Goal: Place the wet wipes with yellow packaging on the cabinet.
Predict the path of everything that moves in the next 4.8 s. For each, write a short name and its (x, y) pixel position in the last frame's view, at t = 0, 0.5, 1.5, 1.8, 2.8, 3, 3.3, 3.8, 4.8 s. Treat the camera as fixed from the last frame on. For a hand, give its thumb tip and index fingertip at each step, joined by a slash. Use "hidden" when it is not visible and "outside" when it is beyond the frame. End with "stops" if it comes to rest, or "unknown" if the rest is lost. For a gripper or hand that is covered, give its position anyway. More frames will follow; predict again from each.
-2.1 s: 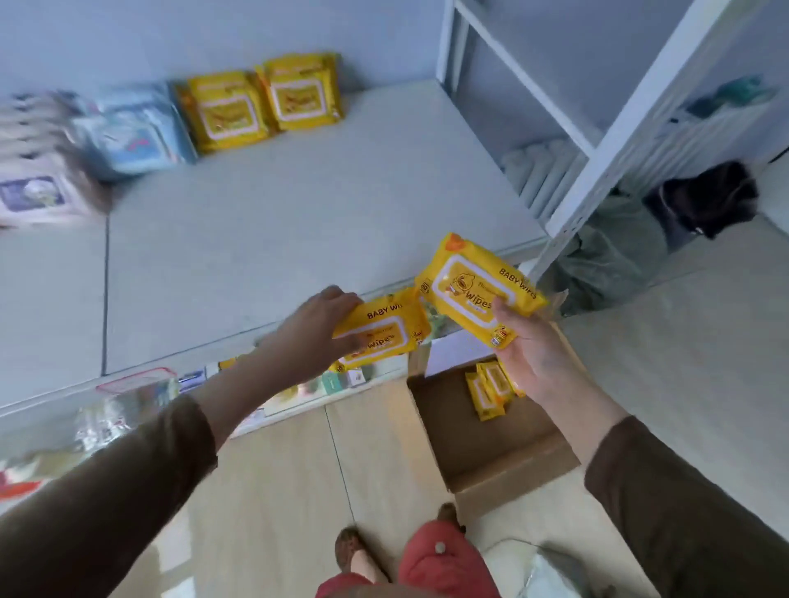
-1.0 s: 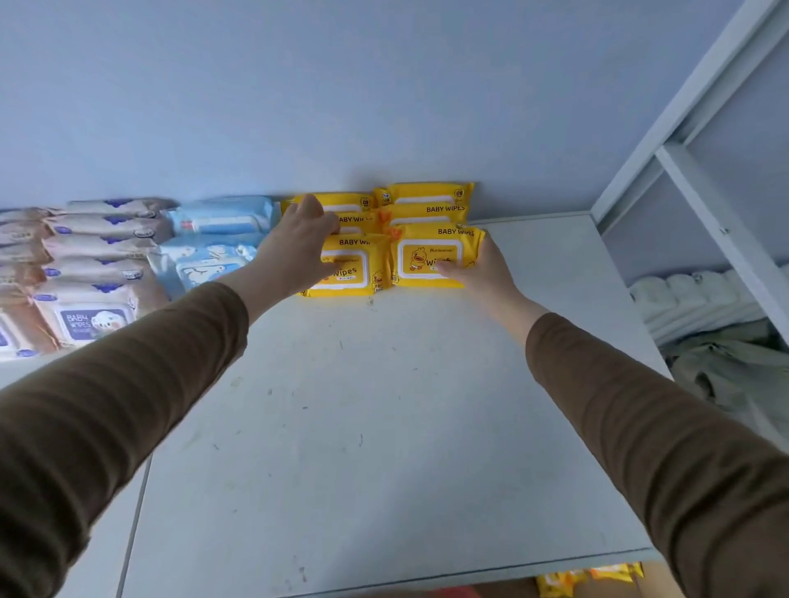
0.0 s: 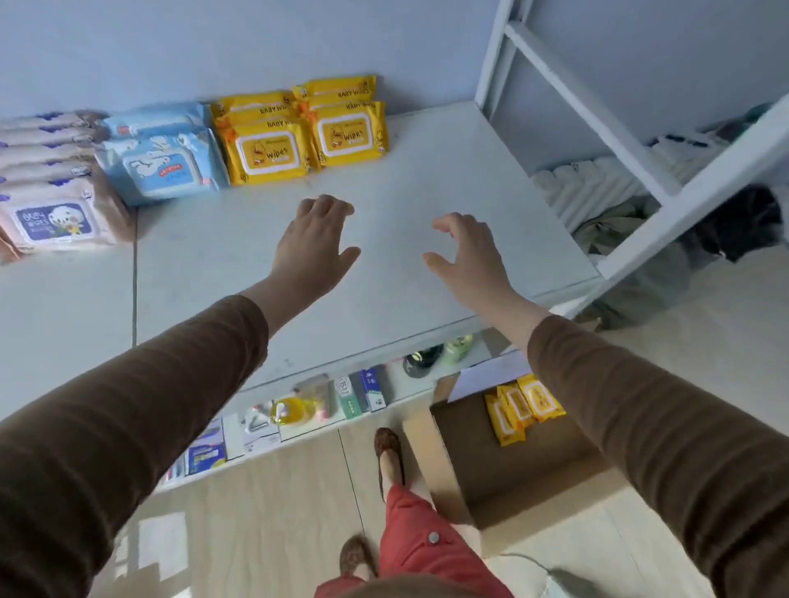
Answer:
yellow baby wipes pack: (515, 404) (515, 404) (522, 413) (505, 423) (457, 397) (391, 344) (329, 261) (290, 185) (266, 161)
yellow baby wipes pack: (540, 397) (540, 397) (542, 396) (538, 396) (559, 372) (504, 326) (442, 234) (371, 154) (353, 144)
left hand: (356, 250)/(349, 213) (524, 409)/(530, 379) (518, 405)/(528, 391) (507, 427)/(504, 404) (459, 418)/(454, 391) (383, 372)/(379, 342) (315, 272)/(312, 244) (282, 178)/(273, 147) (307, 189)/(298, 146)
right hand: (430, 256)/(436, 230) (616, 407)/(615, 397) (540, 406)/(549, 417) (535, 399)/(539, 405) (577, 397)/(573, 372) (520, 352)/(517, 325) (456, 250)/(459, 225) (379, 156)/(381, 138) (396, 186)/(410, 168)

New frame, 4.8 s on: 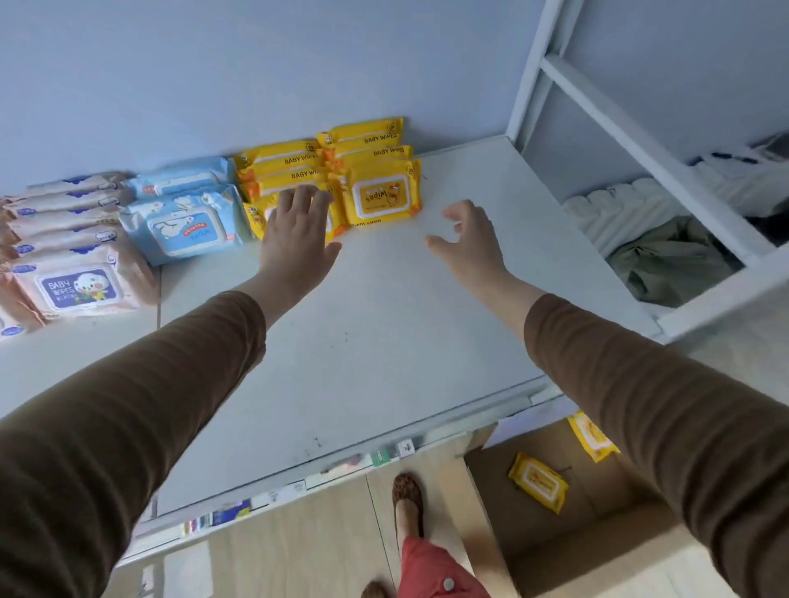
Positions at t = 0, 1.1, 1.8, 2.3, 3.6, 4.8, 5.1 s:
yellow baby wipes pack: (539, 482) (539, 482) (541, 492) (579, 505) (313, 231) (315, 227) (303, 229)
yellow baby wipes pack: (593, 434) (593, 434) (590, 431) (640, 482) (401, 216) (389, 209) (397, 210)
left hand: (335, 247)/(325, 203) (576, 499)/(576, 473) (539, 498)/(533, 466) (577, 516)/(567, 492) (312, 236)/(297, 213) (315, 252)/(299, 175) (225, 285)/(197, 205)
right hand: (430, 240)/(444, 219) (646, 488)/(644, 483) (591, 432)/(595, 439) (647, 490)/(645, 478) (413, 221)/(408, 205) (375, 242)/(363, 163) (289, 259)/(268, 179)

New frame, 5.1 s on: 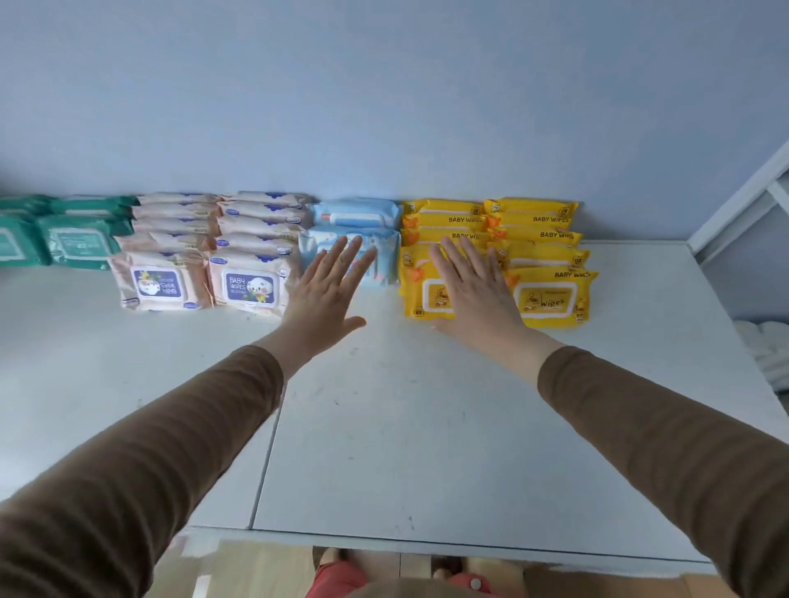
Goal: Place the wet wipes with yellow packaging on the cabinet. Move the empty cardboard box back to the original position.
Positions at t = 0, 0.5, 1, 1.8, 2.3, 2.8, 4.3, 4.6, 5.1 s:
open cardboard box with paper label: (610, 583) (610, 583) (610, 583) (610, 583) (610, 583) (610, 583) (610, 583) outside outside
left hand: (363, 322)/(368, 249) (275, 294)/(271, 225) (269, 290)/(256, 226) (92, 283)/(73, 222) (25, 256)/(7, 207) (71, 306)/(60, 254) outside outside outside
right hand: (429, 317)/(438, 242) (347, 285)/(331, 217) (341, 273)/(336, 213) (137, 275)/(138, 209) (108, 252)/(45, 218) (134, 314)/(116, 271) outside outside outside

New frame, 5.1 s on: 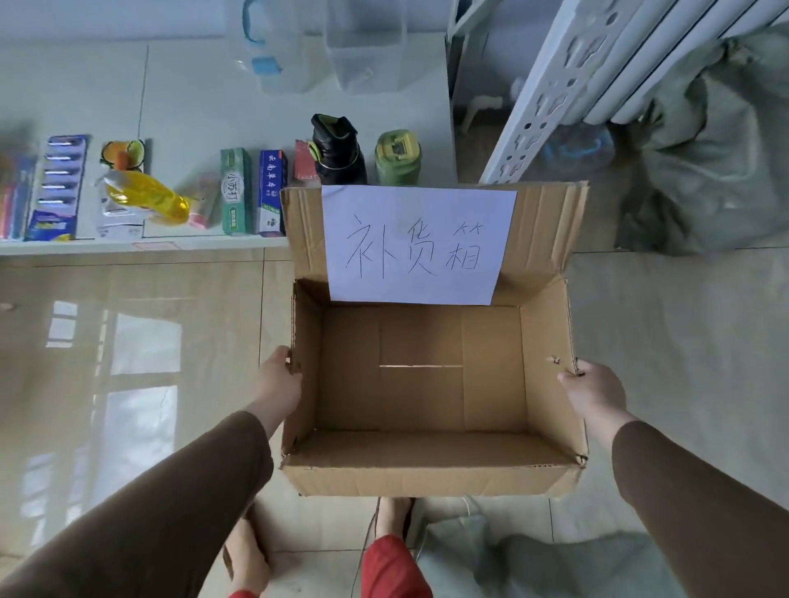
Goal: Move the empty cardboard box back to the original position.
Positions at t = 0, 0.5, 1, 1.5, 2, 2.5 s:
open cardboard box with paper label: (429, 358) (176, 426) outside outside outside outside
left hand: (292, 371)/(293, 357) outside outside outside outside outside
right hand: (563, 375)/(563, 385) (381, 408)/(399, 411) outside outside outside outside

